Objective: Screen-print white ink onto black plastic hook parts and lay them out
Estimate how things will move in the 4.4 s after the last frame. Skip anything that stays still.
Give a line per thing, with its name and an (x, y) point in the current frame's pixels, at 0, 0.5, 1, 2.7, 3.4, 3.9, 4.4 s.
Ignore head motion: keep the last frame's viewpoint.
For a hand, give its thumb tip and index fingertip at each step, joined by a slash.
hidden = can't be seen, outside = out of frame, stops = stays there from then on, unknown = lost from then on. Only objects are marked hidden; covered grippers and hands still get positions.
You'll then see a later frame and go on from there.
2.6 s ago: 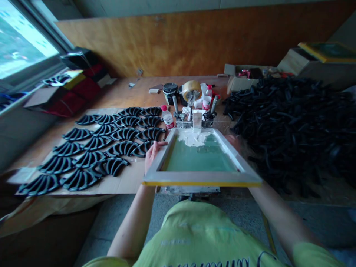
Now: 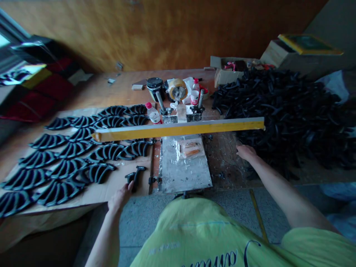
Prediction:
yellow-edged screen-printing frame: (179, 129) (179, 129) (185, 161) (200, 128) (201, 126) (201, 126) (189, 160)
black plastic hook: hidden (185, 149) hidden (187, 148) (114, 188) (115, 188) (117, 186)
black plastic hook: hidden hidden hidden hidden (231, 152) (184, 149) hidden
right hand: (234, 150)/(238, 150) (194, 150)/(189, 148) unknown

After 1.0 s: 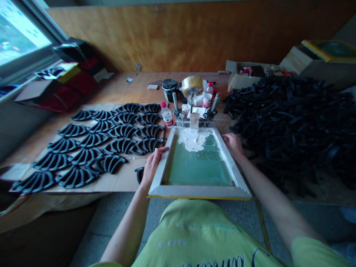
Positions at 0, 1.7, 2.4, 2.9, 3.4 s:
yellow-edged screen-printing frame: (197, 161) (213, 130) (213, 128) (213, 128) (198, 161)
black plastic hook: hidden (197, 149) (125, 179) (128, 179) (133, 177)
black plastic hook: hidden hidden (243, 157) (195, 149) hidden
left hand: (160, 149)/(167, 148) (157, 129)/(165, 127) (132, 178)/(136, 184) (146, 150)/(147, 154) (159, 148)/(168, 148)

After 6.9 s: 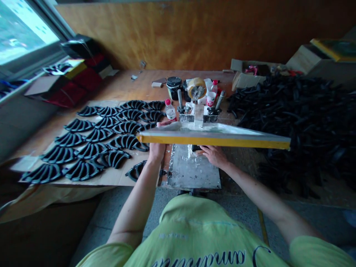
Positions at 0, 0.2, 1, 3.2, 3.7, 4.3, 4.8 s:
yellow-edged screen-printing frame: (214, 136) (202, 157) (198, 160) (147, 124) stops
small ink-stained squeegee: (199, 114) (199, 114) (195, 145) (197, 111) stops
black plastic hook: (197, 148) hidden hidden (125, 178) (124, 178) (121, 179) (120, 177)
left hand: (161, 125)/(171, 125) (166, 144)/(173, 143) (176, 156)/(173, 151) (133, 176)/(131, 184) (130, 177)/(132, 184) (125, 183)/(125, 190) (125, 180)/(125, 188)

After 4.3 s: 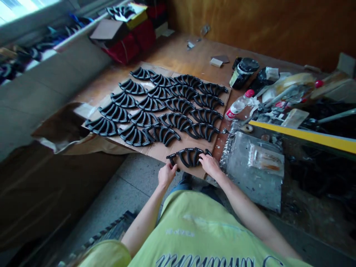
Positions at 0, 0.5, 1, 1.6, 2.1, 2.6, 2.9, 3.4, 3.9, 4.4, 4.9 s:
black plastic hook: (189, 157) (189, 157) (189, 157) (189, 157) (189, 157) (192, 152) (192, 152) (192, 152) (192, 151) stops
black plastic hook: (182, 158) (182, 158) (181, 157) (183, 150) (183, 148) (183, 149) (182, 151) (181, 153) (180, 153) (181, 148) (185, 146)
black plastic hook: (172, 159) (172, 158) (173, 157) (176, 148) (176, 147) (177, 146) (176, 147) (176, 147) (175, 148) (175, 146) (180, 145)
left hand: (176, 165)/(174, 171) (176, 162)/(174, 170) (182, 165)/(181, 161) (186, 156)/(185, 151) (186, 156)/(186, 151) (184, 156)/(184, 154) (180, 159)/(181, 157) (176, 158)/(178, 152) (176, 160)/(178, 155) (182, 157)/(182, 153) (185, 154)/(185, 148)
right hand: (201, 160)/(200, 157) (196, 161)/(198, 160) (197, 162)/(201, 159) (197, 161)/(201, 158) (195, 160)/(199, 157) (196, 162)/(200, 160) (197, 162)/(200, 159) (197, 162)/(200, 159) (197, 162)/(200, 159) (197, 162)/(200, 159) (192, 161)/(194, 155)

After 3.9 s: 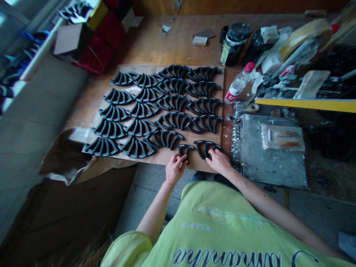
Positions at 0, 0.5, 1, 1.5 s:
black plastic hook: (215, 149) (216, 149) (211, 149) (208, 152)
black plastic hook: (188, 153) (187, 148) stops
left hand: (186, 162)/(186, 156) (191, 157)/(190, 152) (193, 154)/(191, 147) (184, 168)/(183, 167)
right hand: (208, 158)/(210, 154) (208, 159)/(210, 155) (203, 159)/(203, 152) (221, 139)/(218, 138)

